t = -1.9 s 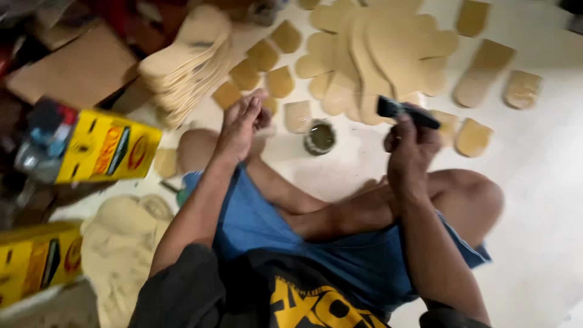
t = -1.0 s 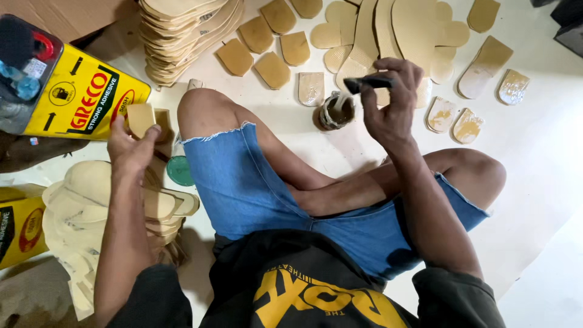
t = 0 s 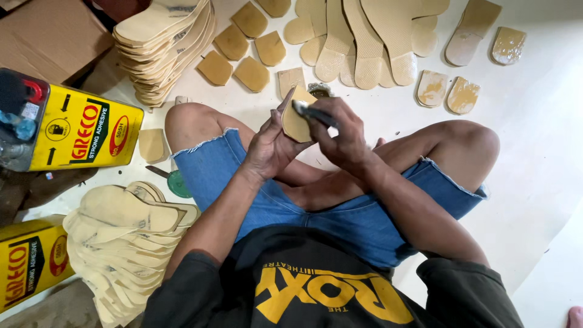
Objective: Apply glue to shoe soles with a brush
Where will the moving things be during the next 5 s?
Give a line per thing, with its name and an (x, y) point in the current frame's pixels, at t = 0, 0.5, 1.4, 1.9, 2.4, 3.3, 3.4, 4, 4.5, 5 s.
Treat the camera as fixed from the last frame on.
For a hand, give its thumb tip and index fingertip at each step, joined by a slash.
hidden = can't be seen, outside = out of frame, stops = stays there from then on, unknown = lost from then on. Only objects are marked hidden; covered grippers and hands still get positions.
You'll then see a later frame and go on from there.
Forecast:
black glue brush: (315, 114) (336, 100) (329, 98) (336, 93) (319, 109) (307, 143) (320, 135) (327, 109) (317, 123) (315, 129)
tan rubber heel piece: (299, 116) (301, 116) (291, 116) (296, 121) (300, 120) (283, 109) (282, 109) (285, 102) (292, 102) (293, 127)
left hand: (277, 107)/(295, 89) (280, 113)/(293, 92) (271, 121)/(284, 98) (277, 126)/(287, 100) (285, 124)/(294, 104) (264, 108)/(282, 103) (262, 107)/(281, 103) (275, 114)/(273, 86) (279, 117)/(279, 90) (272, 124)/(295, 112)
right hand: (309, 116)/(310, 107) (331, 101)/(329, 98) (325, 101)/(323, 96) (333, 99)/(329, 97) (317, 110)/(313, 101) (308, 144)/(303, 142) (314, 144)/(304, 137) (320, 117)/(318, 115) (314, 119)/(312, 119) (314, 121)/(311, 118)

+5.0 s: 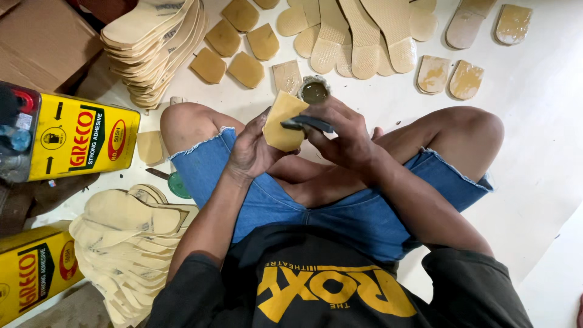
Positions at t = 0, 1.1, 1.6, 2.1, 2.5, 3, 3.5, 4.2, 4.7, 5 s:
black glue brush: (307, 123) (316, 97) (314, 99) (322, 119) (306, 127) (315, 106) (367, 64) (407, 56) (409, 55) (406, 59)
tan rubber heel piece: (285, 122) (299, 120) (298, 124) (273, 112) (286, 98) (262, 80) (283, 19) outside outside outside
left hand: (265, 119)/(288, 105) (282, 122)/(288, 94) (281, 115)/(295, 92) (252, 105)/(273, 96) (267, 97)/(277, 80) (241, 83)/(247, 71) (263, 12)/(270, 15) outside outside outside
right hand: (306, 115)/(303, 112) (311, 103)/(306, 98) (311, 98)/(309, 95) (321, 114)/(313, 113) (304, 125)/(297, 120) (315, 107)/(311, 103) (364, 68)/(360, 68) (407, 55)/(399, 59) (407, 55)/(401, 63) (401, 62)/(401, 68)

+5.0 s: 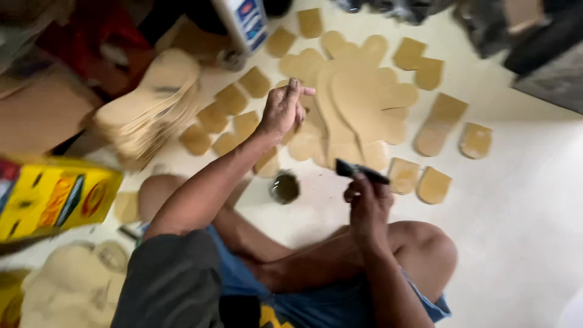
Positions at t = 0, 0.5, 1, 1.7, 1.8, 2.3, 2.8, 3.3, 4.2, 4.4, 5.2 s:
black glue brush: (362, 172) (326, 183) (289, 176) (292, 188) (294, 182) (248, 210) (269, 193) (248, 219) (254, 203) (258, 214) (236, 246)
tan rubber heel piece: (127, 206) (127, 206) (111, 201) (169, 200) (190, 201) (238, 208) (238, 215) (230, 209) (233, 213) (225, 209) (243, 207)
left hand: (297, 87)/(310, 92) (107, 209)/(106, 211) (127, 207)/(98, 203) (159, 195)/(170, 179) (169, 198)/(194, 174) (208, 201)/(236, 183) (213, 208)/(240, 188) (208, 207)/(231, 188) (213, 216)/(228, 192) (211, 217)/(219, 191) (224, 212)/(243, 195)
right hand: (357, 174)/(357, 179) (324, 188)/(325, 191) (293, 184)/(288, 178) (296, 192)/(295, 190) (297, 191)/(298, 190) (246, 216)/(247, 209) (265, 196)/(263, 192) (244, 215)/(244, 210) (257, 206)/(255, 207) (259, 216)/(257, 220) (233, 235)/(225, 232)

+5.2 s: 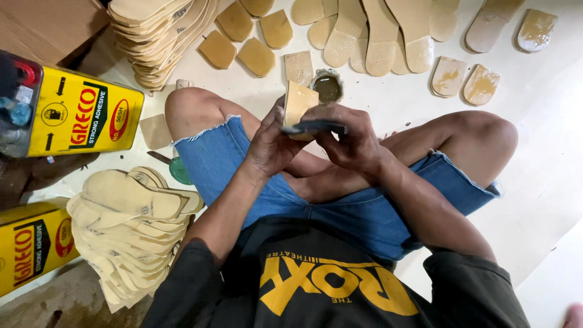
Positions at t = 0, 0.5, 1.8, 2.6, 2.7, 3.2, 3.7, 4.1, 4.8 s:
black glue brush: (313, 128) (316, 129) (320, 106) (335, 89) (341, 90) (321, 91) (310, 117) (343, 88) (339, 88)
tan rubber heel piece: (300, 105) (292, 108) (286, 101) (263, 101) (265, 100) (294, 110) (289, 96) (289, 114) (304, 114)
left hand: (283, 109)/(297, 95) (275, 102)/(293, 96) (268, 90)/(288, 94) (252, 101)/(253, 91) (249, 100)/(258, 93) (275, 104)/(294, 101) (272, 96)/(285, 84) (268, 110)/(286, 102) (286, 119)/(292, 91)
right hand: (308, 118)/(301, 114) (309, 122)/(303, 119) (321, 105)/(321, 115) (335, 92)/(338, 92) (343, 90)/(346, 90) (320, 91)/(316, 90) (312, 111)/(310, 109) (340, 89)/(337, 86) (342, 93)/(338, 93)

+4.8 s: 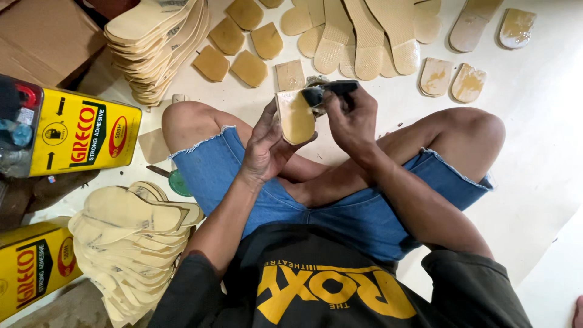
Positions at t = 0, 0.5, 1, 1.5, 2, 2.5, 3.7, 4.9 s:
black glue brush: (328, 90) (310, 109) (305, 138) (314, 127) (344, 77) (387, 58) (481, 31) (336, 67)
tan rubber heel piece: (296, 117) (298, 119) (295, 107) (286, 102) (289, 119) (234, 81) (396, 95) (396, 95)
beige rubber heel piece: (154, 146) (154, 146) (154, 146) (154, 146) (154, 146) (154, 146) (154, 146) (132, 135)
left hand: (279, 123)/(283, 96) (283, 120)/(292, 101) (278, 109)/(287, 93) (266, 103)/(277, 88) (268, 118)/(282, 101) (209, 79)/(227, 77) (387, 102)/(379, 95) (137, 133)/(128, 133)
right hand: (331, 95)/(327, 95) (309, 108)/(303, 105) (301, 133)/(289, 133) (306, 130)/(300, 126) (341, 80)/(337, 75) (388, 53)/(386, 55) (481, 34)/(478, 38) (331, 70)/(333, 71)

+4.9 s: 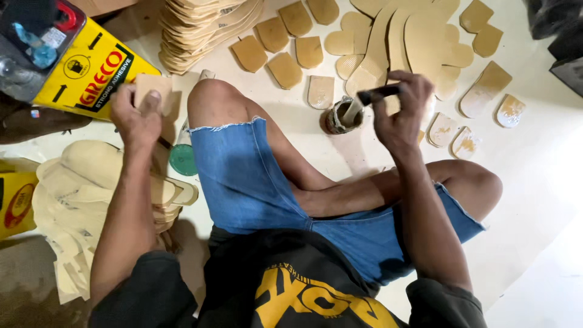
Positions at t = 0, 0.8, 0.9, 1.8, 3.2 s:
black glue brush: (379, 94) (362, 123) (352, 125) (368, 105) (361, 113)
beige rubber heel piece: (152, 94) (322, 129) (324, 130) (327, 133) (331, 133)
left hand: (158, 94)/(148, 90) (300, 118)/(323, 104) (301, 117)/(324, 105) (308, 129)/(327, 107) (317, 145)/(324, 112)
right hand: (374, 94)/(375, 96) (360, 124)/(361, 117) (347, 130)/(350, 124) (367, 106)/(367, 102) (363, 116)/(358, 121)

